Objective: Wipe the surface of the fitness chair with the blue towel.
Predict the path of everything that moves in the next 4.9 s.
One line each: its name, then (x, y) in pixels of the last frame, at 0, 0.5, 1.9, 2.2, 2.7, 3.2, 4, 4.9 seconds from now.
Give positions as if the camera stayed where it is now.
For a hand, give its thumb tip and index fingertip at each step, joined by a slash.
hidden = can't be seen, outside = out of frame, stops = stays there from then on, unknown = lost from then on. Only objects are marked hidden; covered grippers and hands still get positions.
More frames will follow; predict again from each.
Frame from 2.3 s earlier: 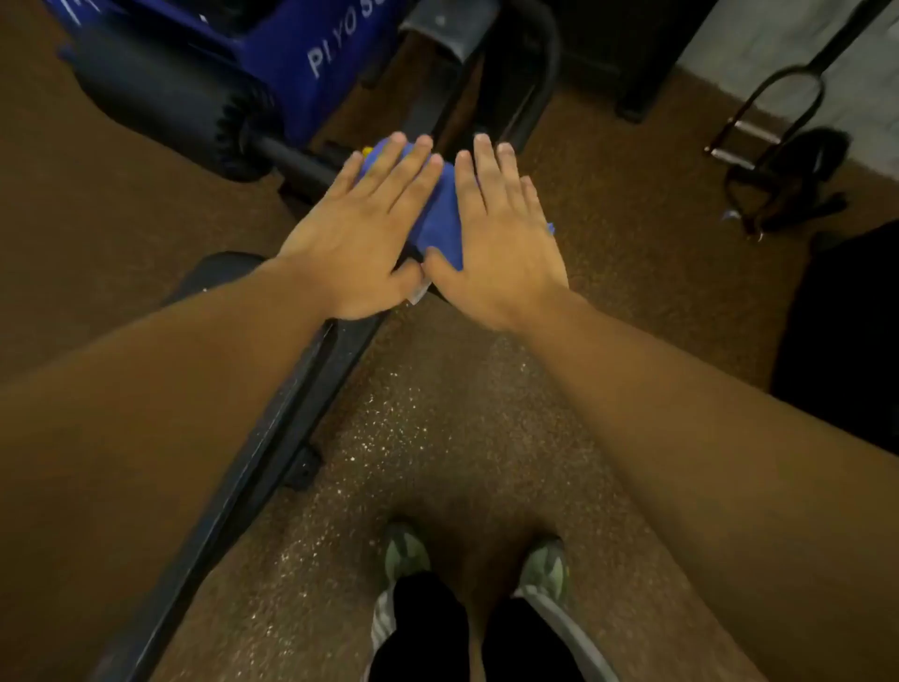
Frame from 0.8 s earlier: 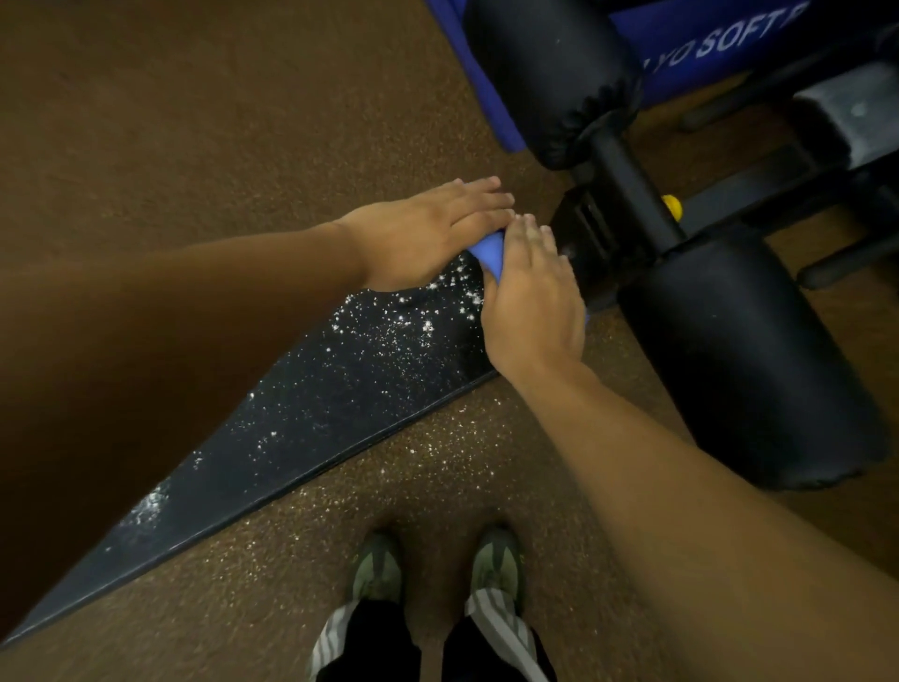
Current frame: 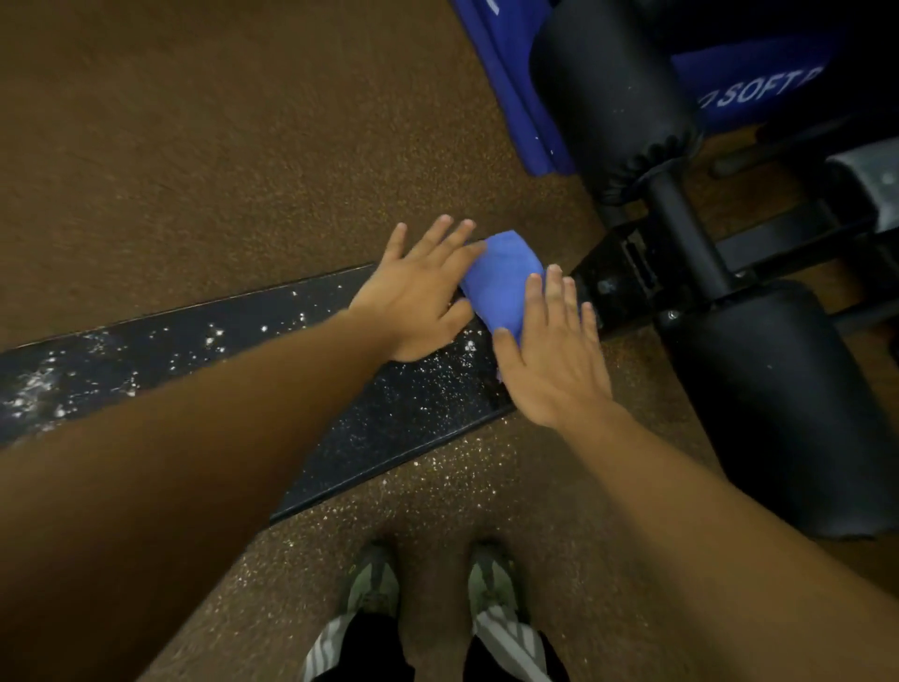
blue towel: (523, 298) (516, 319) (505, 312) (512, 342) (480, 299) (464, 356) (456, 320) (426, 356)
left hand: (468, 295)/(481, 238) (416, 348)/(371, 302) (382, 359)/(338, 315) (379, 360)/(335, 314) (377, 361)/(337, 311) (376, 363)/(336, 314) (377, 364)/(338, 313) (372, 369)/(338, 315)
right hand: (501, 326)/(541, 270) (484, 312)/(482, 253) (475, 292)/(500, 238) (493, 334)/(502, 275) (453, 273)/(481, 225) (432, 345)/(442, 284) (418, 306)/(432, 247) (397, 349)/(401, 288)

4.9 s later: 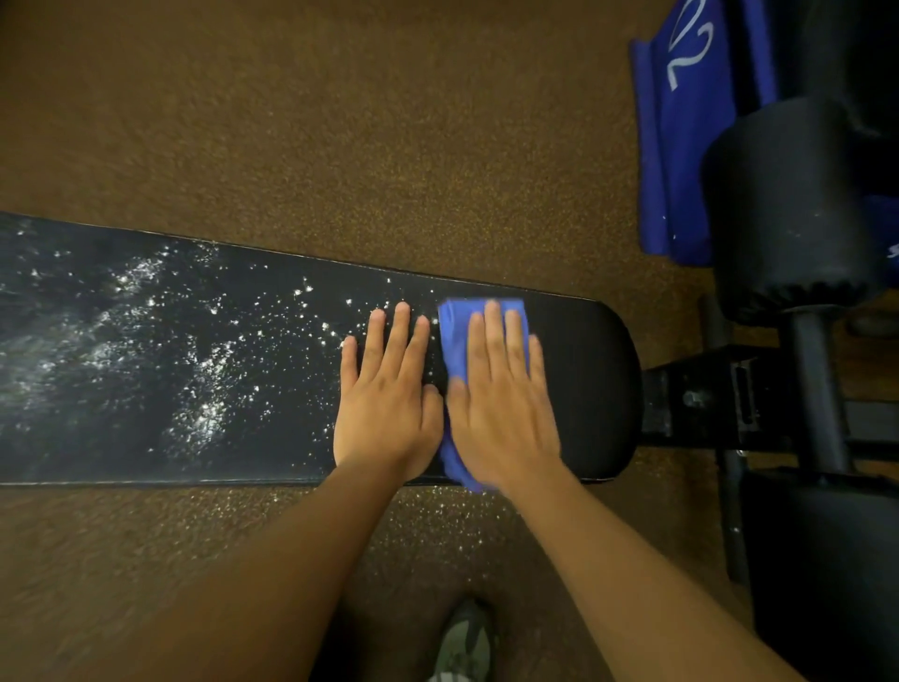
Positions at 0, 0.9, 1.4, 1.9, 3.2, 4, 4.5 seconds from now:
blue towel: (485, 391) (445, 380) (416, 407) (448, 411) (437, 384) (452, 414) (452, 380)
left hand: (430, 381)/(419, 317) (362, 361)/(345, 293) (356, 366)/(341, 302) (351, 368)/(337, 302) (331, 364)/(329, 304) (326, 365)/(327, 307) (300, 370)/(270, 299)
right hand: (461, 373)/(488, 316) (418, 360)/(451, 300) (385, 397)/(413, 332) (428, 397)/(451, 336) (416, 344)/(445, 293) (433, 402)/(453, 344) (426, 346)/(459, 294)

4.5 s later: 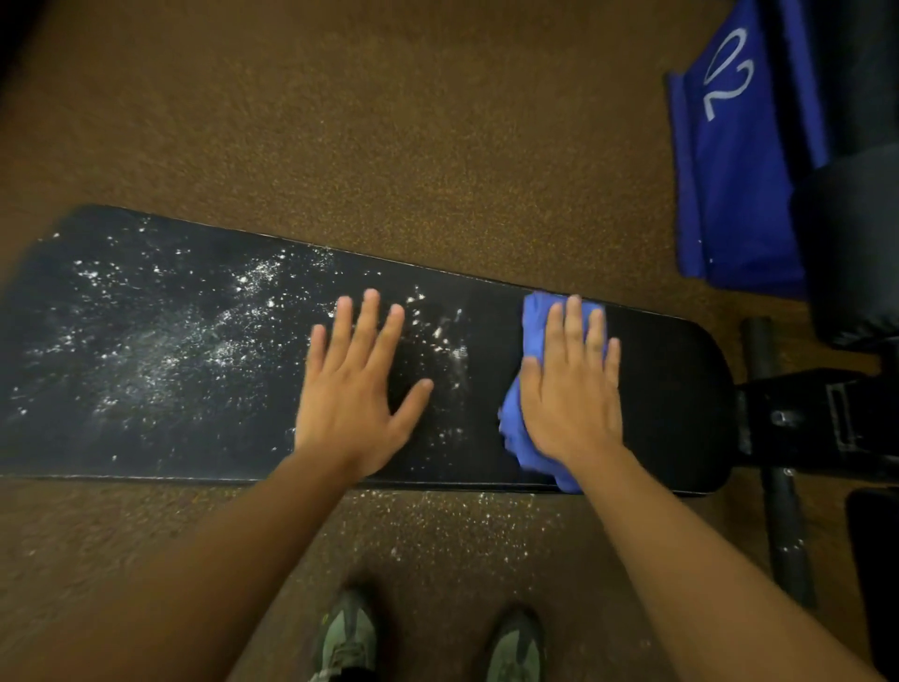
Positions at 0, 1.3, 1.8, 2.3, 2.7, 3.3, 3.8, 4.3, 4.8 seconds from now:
blue towel: (558, 391) (464, 359) (424, 342) (372, 391) (378, 384) (436, 388) (439, 342) (389, 338) (358, 363)
left hand: (422, 376)/(392, 306) (330, 358)/(300, 293) (319, 353)/(300, 293) (307, 352)/(298, 295) (300, 352)/(299, 295) (294, 354)/(298, 296) (293, 352)/(299, 296) (278, 354)/(292, 298) (273, 354)/(290, 300)
right hand: (534, 357)/(565, 308) (441, 325)/(474, 279) (399, 310)/(434, 265) (344, 373)/(373, 312) (352, 370)/(374, 309) (411, 361)/(442, 308) (417, 305)/(463, 265) (367, 308)/(406, 261) (331, 342)/(362, 285)

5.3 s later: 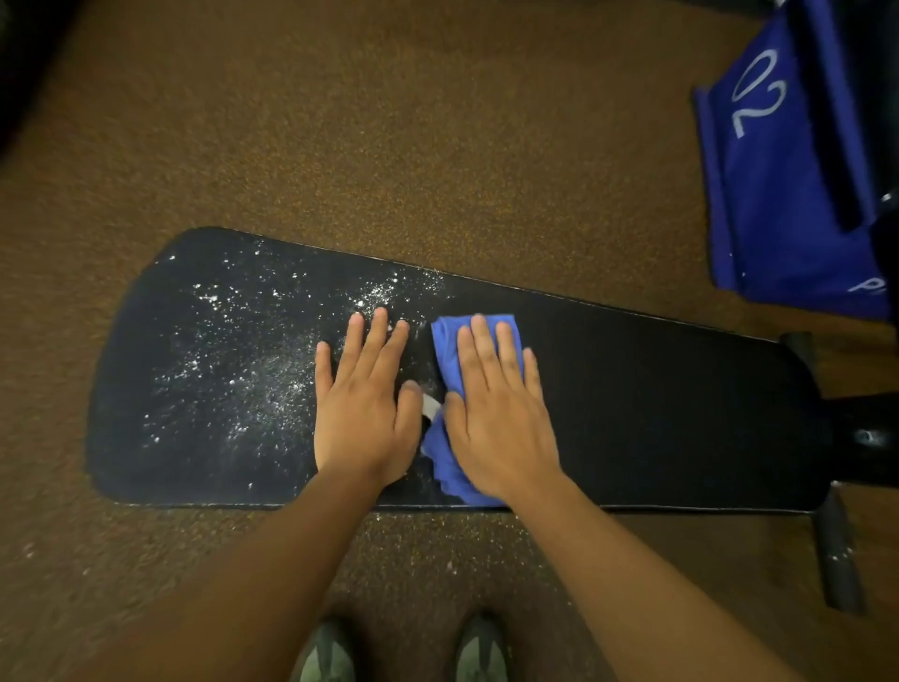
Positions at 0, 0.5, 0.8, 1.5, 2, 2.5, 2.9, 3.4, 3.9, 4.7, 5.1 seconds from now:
blue towel: (476, 408) (433, 364) (477, 366) (418, 437) (436, 424) (472, 394) (421, 435) (434, 409) (450, 371) (399, 429) (320, 440)
left hand: (409, 379)/(401, 319) (304, 372)/(286, 308) (303, 373)/(285, 309) (287, 375)/(286, 312) (282, 377)/(288, 313) (279, 375)/(286, 312) (279, 376)/(286, 312) (269, 377)/(270, 309) (268, 376)/(274, 312) (252, 379)/(259, 306) (214, 368)/(213, 291)
right hand: (455, 394)/(471, 332) (409, 341)/(440, 288) (458, 332)/(492, 285) (397, 434)/(409, 367) (417, 405)/(438, 343) (447, 360)/(485, 313) (402, 425)/(420, 360) (413, 379)/(445, 325) (430, 335)/(465, 287) (379, 413)/(398, 351) (296, 436)/(314, 368)

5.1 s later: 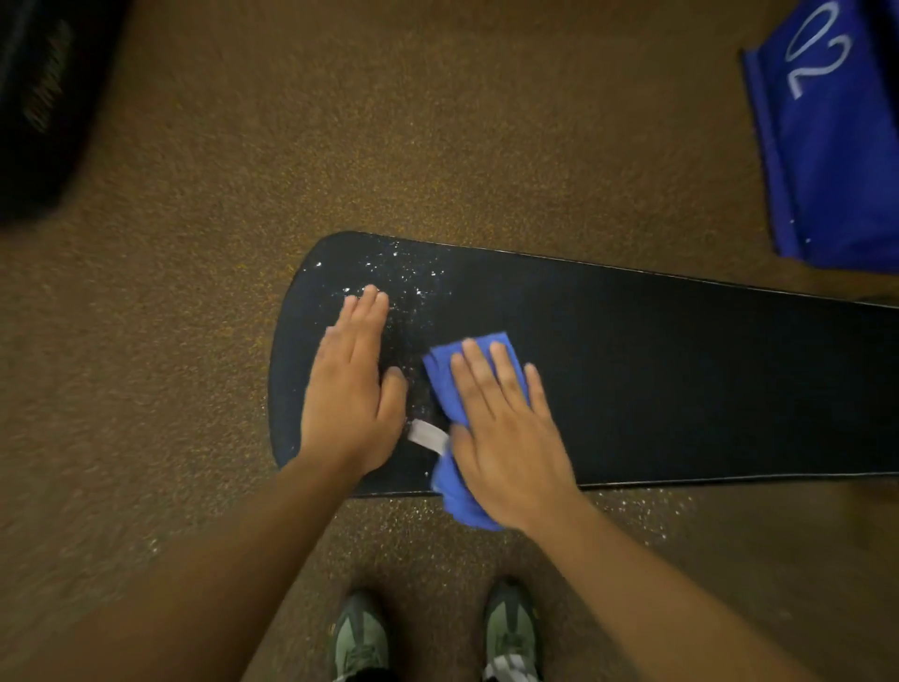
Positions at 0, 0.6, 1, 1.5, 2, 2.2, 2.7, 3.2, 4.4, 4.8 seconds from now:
blue towel: (480, 429) (464, 419) (412, 405) (433, 409) (398, 425) (478, 371) (463, 353) (445, 339) (334, 360) (377, 321)
left hand: (390, 367)/(379, 294) (354, 347)/(340, 289) (347, 355)/(343, 295) (343, 357)/(341, 295) (339, 361)/(339, 297) (341, 358)/(337, 293) (320, 343)/(305, 287) (321, 339)/(303, 288) (284, 329)/(283, 289) (279, 331)/(277, 298)
right hand: (459, 426)/(463, 361) (439, 414)/(447, 349) (389, 400)/(406, 335) (416, 400)/(431, 332) (372, 421)/(395, 351) (450, 340)/(484, 288) (441, 323)/(468, 270) (426, 307)/(454, 254) (306, 346)/(325, 282) (352, 284)/(389, 232)

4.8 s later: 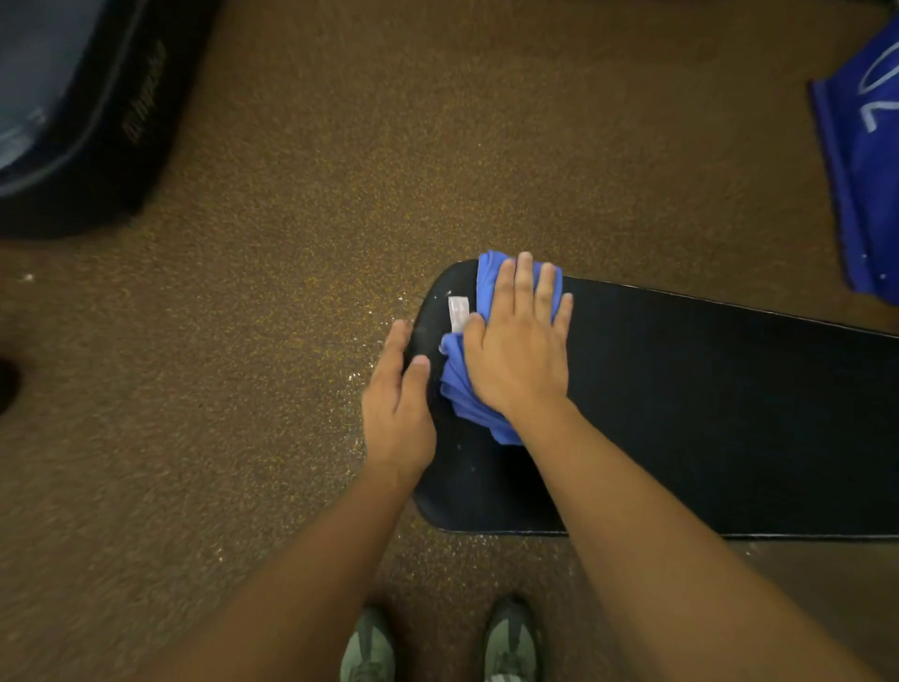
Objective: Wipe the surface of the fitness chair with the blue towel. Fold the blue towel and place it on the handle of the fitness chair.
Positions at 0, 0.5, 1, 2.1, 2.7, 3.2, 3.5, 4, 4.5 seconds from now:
blue towel: (503, 350) (480, 331) (457, 347) (446, 470) (546, 434) (619, 454) (486, 477) (498, 447) (707, 458)
left hand: (423, 359)/(407, 323) (414, 352)/(443, 350) (411, 367)/(459, 372) (434, 408)/(466, 414) (410, 391)/(451, 392) (410, 391)/(446, 389) (413, 395)/(451, 394) (393, 399)/(419, 404) (709, 384)/(692, 359)
right hand: (482, 312)/(519, 261) (449, 303)/(474, 250) (424, 322)/(440, 269) (425, 487)/(407, 427) (528, 406)/(525, 344) (604, 420)/(608, 358) (465, 468)/(466, 396) (479, 432)/(480, 363) (763, 429)/(741, 394)

